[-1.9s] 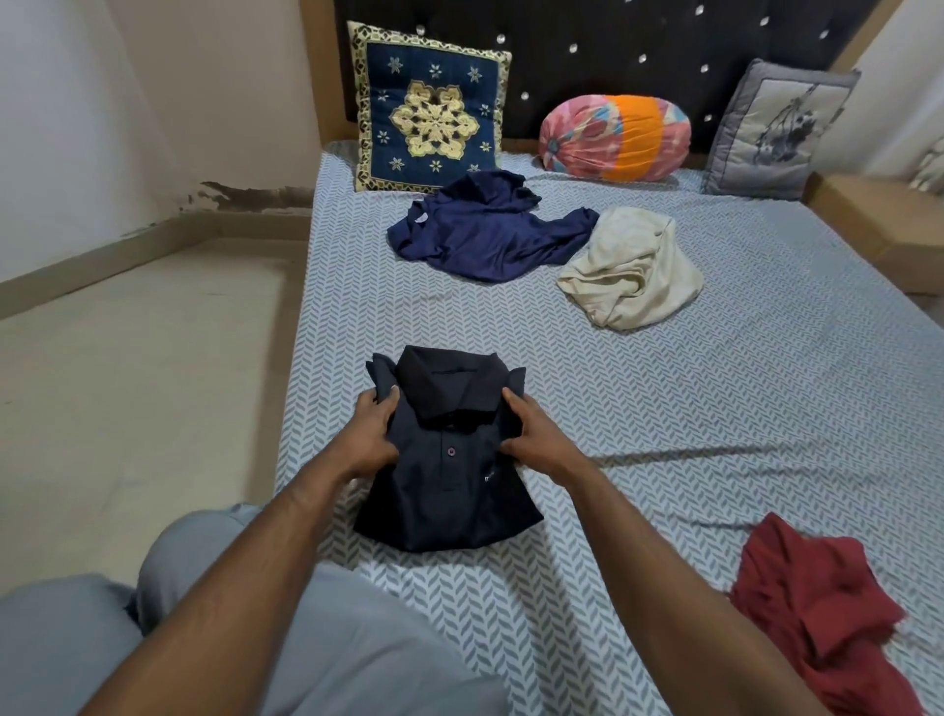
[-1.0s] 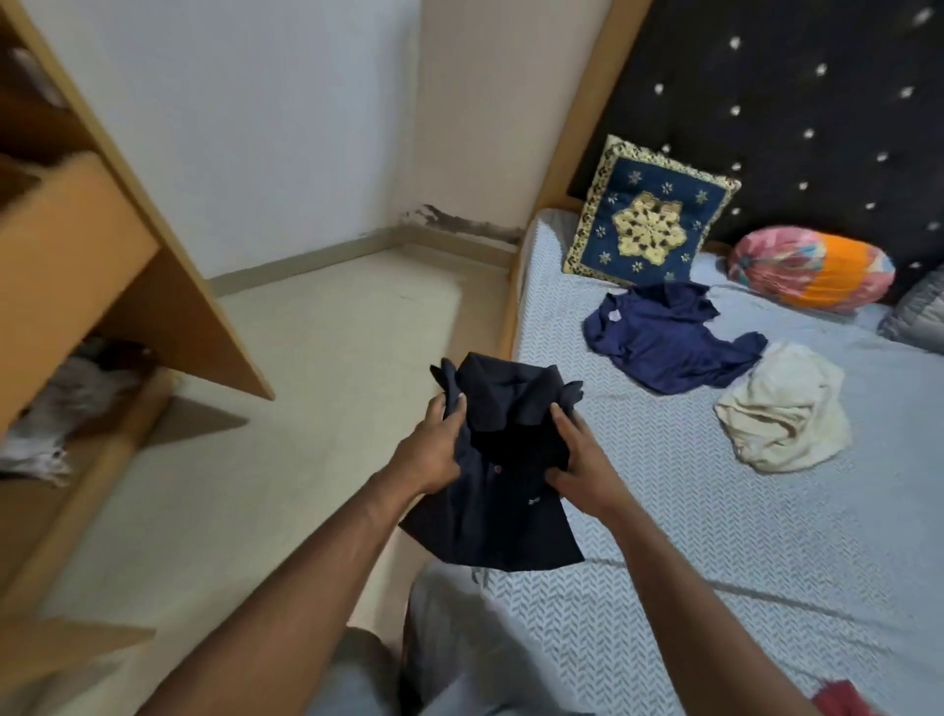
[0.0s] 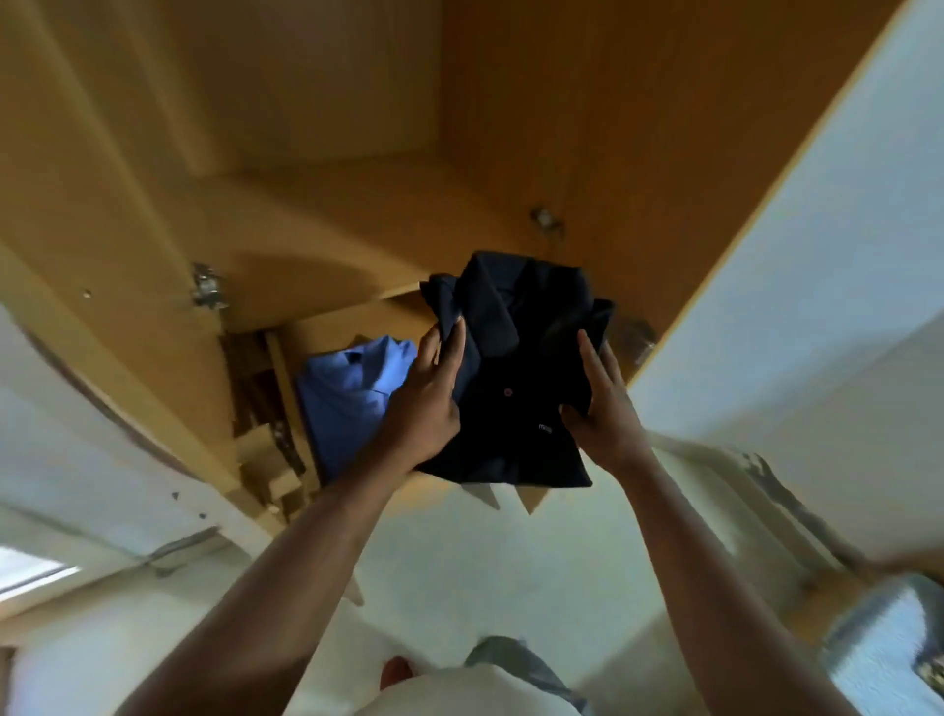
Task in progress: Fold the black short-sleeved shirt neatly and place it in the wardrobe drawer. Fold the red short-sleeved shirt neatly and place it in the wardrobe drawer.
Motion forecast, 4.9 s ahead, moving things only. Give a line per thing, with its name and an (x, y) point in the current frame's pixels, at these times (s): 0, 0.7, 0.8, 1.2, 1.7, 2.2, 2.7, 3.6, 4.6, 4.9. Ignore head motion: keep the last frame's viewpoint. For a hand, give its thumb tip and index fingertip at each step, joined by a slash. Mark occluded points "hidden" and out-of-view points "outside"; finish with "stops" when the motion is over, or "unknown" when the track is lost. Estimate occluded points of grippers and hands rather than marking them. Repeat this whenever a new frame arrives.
black collared shirt: (510, 376) (391, 370) (389, 378) (387, 386) (389, 387) (367, 398) (367, 398) hidden hidden hidden
left hand: (445, 401)/(457, 317) (371, 395)/(328, 342) (364, 405)/(321, 353) (346, 405)/(308, 376) (366, 437)/(357, 444) (463, 393)/(459, 385) (508, 618)/(512, 601) outside outside outside
right hand: (569, 410)/(584, 331) (429, 378)/(416, 320) (428, 382)/(414, 330) (431, 386)/(418, 354) (456, 413)/(457, 389) (504, 390)/(502, 374) (531, 643)/(546, 592) outside outside outside

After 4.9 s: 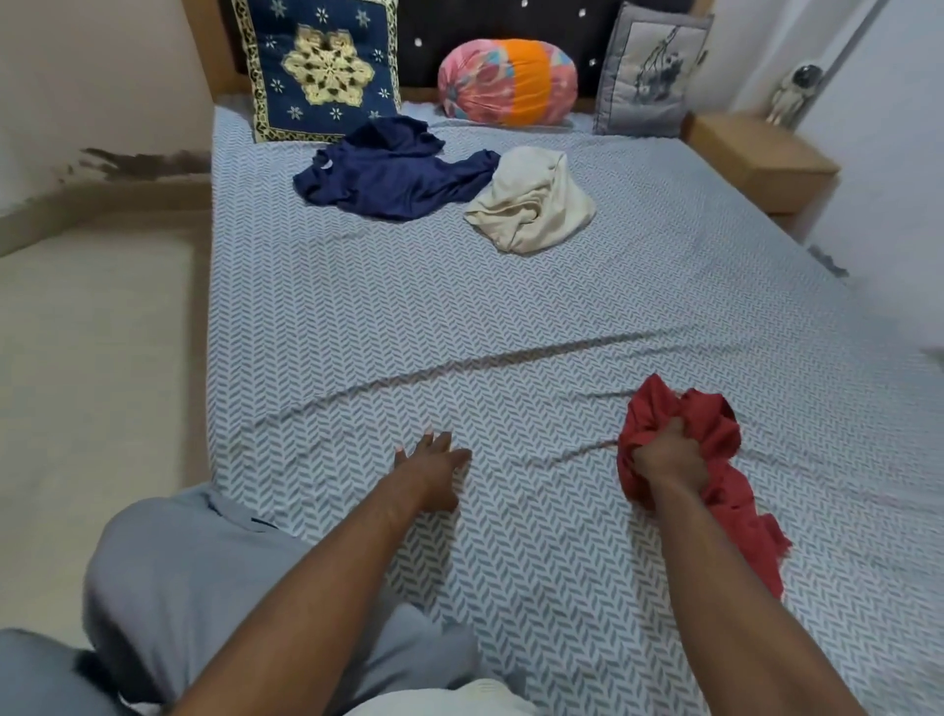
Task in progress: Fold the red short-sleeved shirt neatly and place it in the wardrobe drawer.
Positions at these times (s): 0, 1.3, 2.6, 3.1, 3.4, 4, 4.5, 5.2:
red short-sleeved shirt: (708, 472) (350, 431) (426, 417) (417, 419) (408, 376) (397, 386) (410, 409) (411, 205)
left hand: (452, 498)/(467, 448) (282, 360)/(291, 364) (278, 380)/(282, 401) (308, 455)/(314, 441) (208, 374)/(218, 382) (241, 382)/(238, 374) (258, 438)/(279, 426) (229, 200)/(255, 156)
right hand: (642, 448)/(673, 433) (407, 356)/(415, 352) (487, 371)/(525, 354) (454, 410)/(452, 409) (528, 306)/(529, 313) (470, 368)/(447, 350) (514, 447)/(529, 435) (564, 186)/(574, 164)

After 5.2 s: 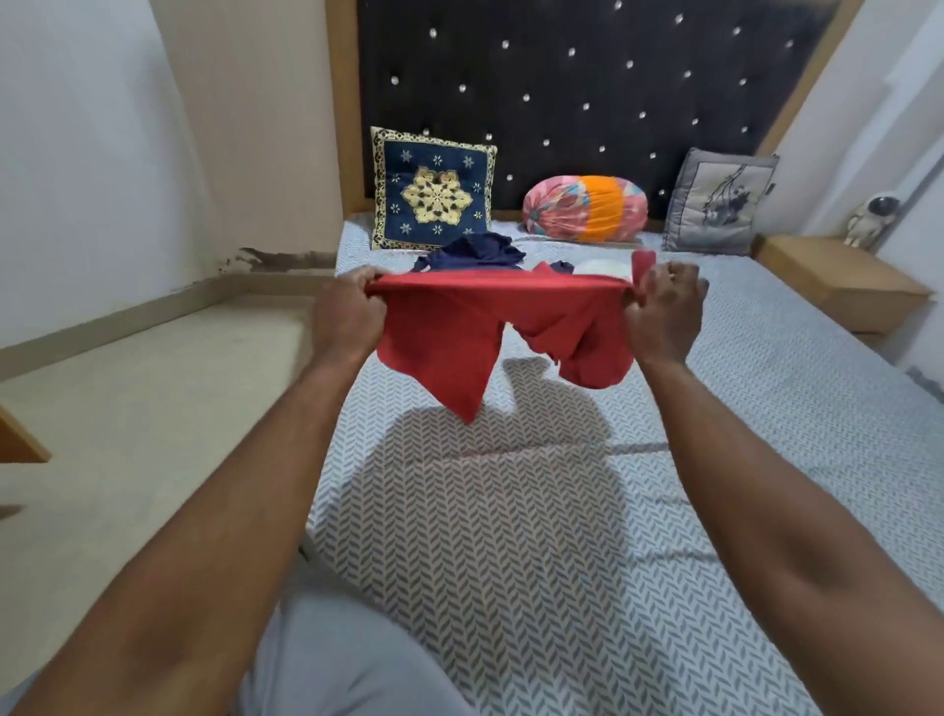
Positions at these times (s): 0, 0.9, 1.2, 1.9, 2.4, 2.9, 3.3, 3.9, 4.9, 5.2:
red short-sleeved shirt: (501, 310) (505, 413) (483, 345) (491, 301) (497, 411) (511, 482) (506, 486) (507, 474) (502, 486) (501, 488)
left hand: (371, 303)/(394, 272) (354, 507)/(365, 523) (360, 302)/(364, 300) (351, 348)/(345, 310) (345, 504)/(354, 464) (349, 616)/(333, 589) (410, 578)/(403, 556) (489, 561)/(486, 488) (500, 473)/(494, 404) (500, 450)/(486, 394)
right hand: (638, 304)/(647, 286) (612, 469)/(621, 467) (591, 300)/(582, 295) (617, 336)/(624, 304) (631, 462)/(655, 444) (661, 562)/(685, 552) (742, 584)/(757, 583) (762, 587)/(777, 609) (724, 473)/(731, 468) (667, 426)/(677, 431)

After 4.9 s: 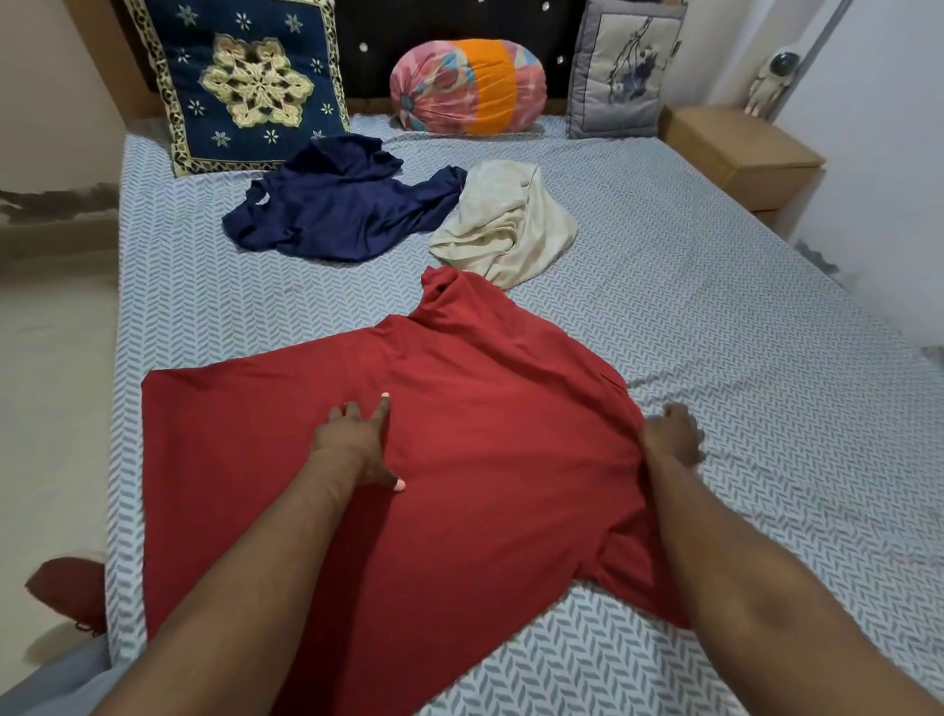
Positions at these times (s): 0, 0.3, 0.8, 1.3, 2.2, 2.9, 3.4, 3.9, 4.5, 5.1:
red short-sleeved shirt: (413, 480) (415, 477) (425, 484) (419, 479) (384, 471) (425, 481) (423, 522) (440, 518) (422, 482) (410, 430)
left hand: (402, 487)/(381, 393) (399, 452)/(370, 378) (400, 450)/(361, 350) (376, 420)/(352, 356) (163, 369)/(108, 360) (198, 601)/(161, 605) outside/(275, 697) outside (200, 658)/(201, 632) (151, 540)/(165, 516)
right hand: (658, 422)/(664, 411) (593, 371)/(602, 372) (601, 341)/(614, 337) (452, 329)/(446, 319) (447, 310)/(438, 267) (398, 532)/(387, 508) (514, 634)/(498, 607) (589, 586)/(590, 582) (553, 490)/(552, 492) (506, 418)/(500, 413)

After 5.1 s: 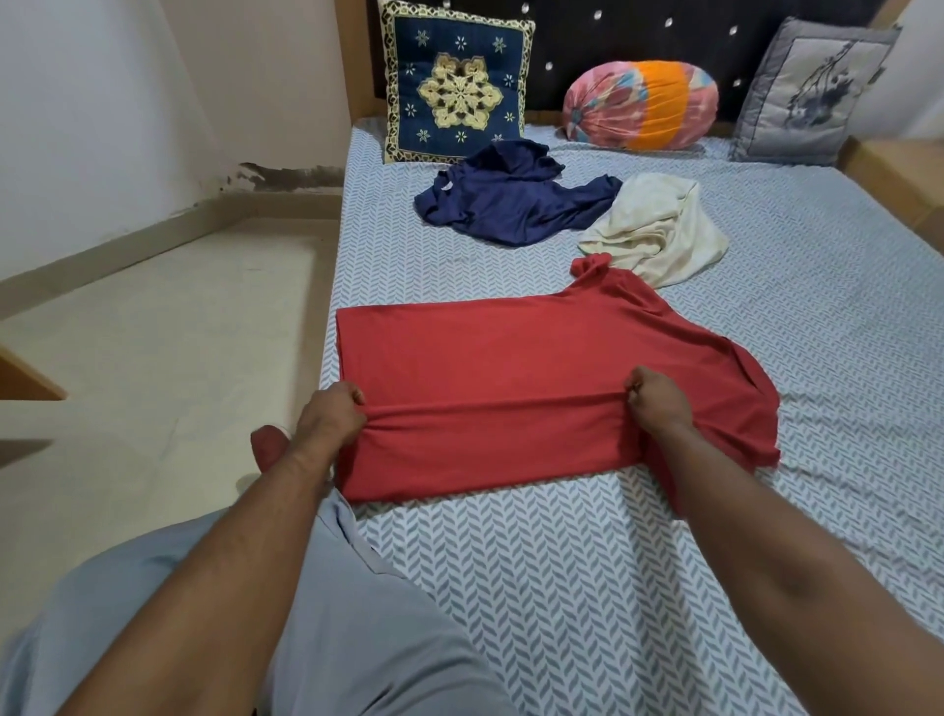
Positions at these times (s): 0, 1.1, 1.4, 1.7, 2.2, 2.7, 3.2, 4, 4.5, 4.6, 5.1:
red short-sleeved shirt: (549, 387) (541, 397) (534, 393) (533, 390) (541, 390) (541, 390) (541, 390) (522, 397) (542, 404) (549, 403) (558, 416)
left hand: (354, 414)/(362, 402) (527, 473)/(518, 413) (529, 474)/(519, 408) (529, 472)/(518, 405) (506, 467)/(494, 419) (412, 488)/(357, 425) (419, 383)/(407, 366) (369, 304)/(370, 298) (355, 348)/(364, 344) (353, 368)/(363, 366) (392, 411)/(386, 384)
right hand: (636, 397)/(630, 392) (776, 312)/(794, 294) (758, 423)/(760, 420) (778, 427)/(771, 429) (629, 425)/(640, 410) (553, 435)/(563, 413) (581, 373)/(591, 362) (579, 296)/(577, 293) (620, 341)/(619, 336) (619, 365)/(624, 357) (615, 391)/(620, 379)

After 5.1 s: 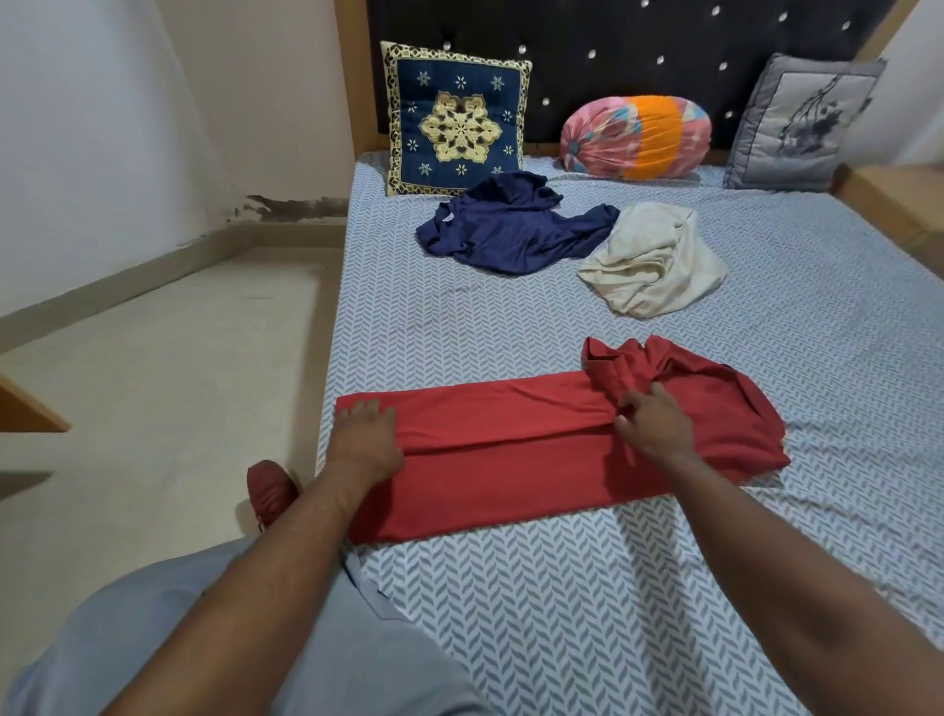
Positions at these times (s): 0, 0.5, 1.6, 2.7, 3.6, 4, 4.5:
red short-sleeved shirt: (561, 447) (549, 444) (532, 461) (531, 455) (531, 441) stops
left hand: (394, 444)/(388, 416) (503, 459)/(475, 401) (508, 471)/(501, 378) (506, 468)/(505, 371) (510, 457)/(483, 399) (468, 471)/(438, 423) (458, 480)/(423, 427)
right hand: (617, 421)/(623, 408) (579, 397)/(595, 369) (692, 365)/(696, 378) (684, 366)/(709, 359) (658, 438)/(667, 436) (668, 450)/(678, 447) (764, 456)/(766, 442)

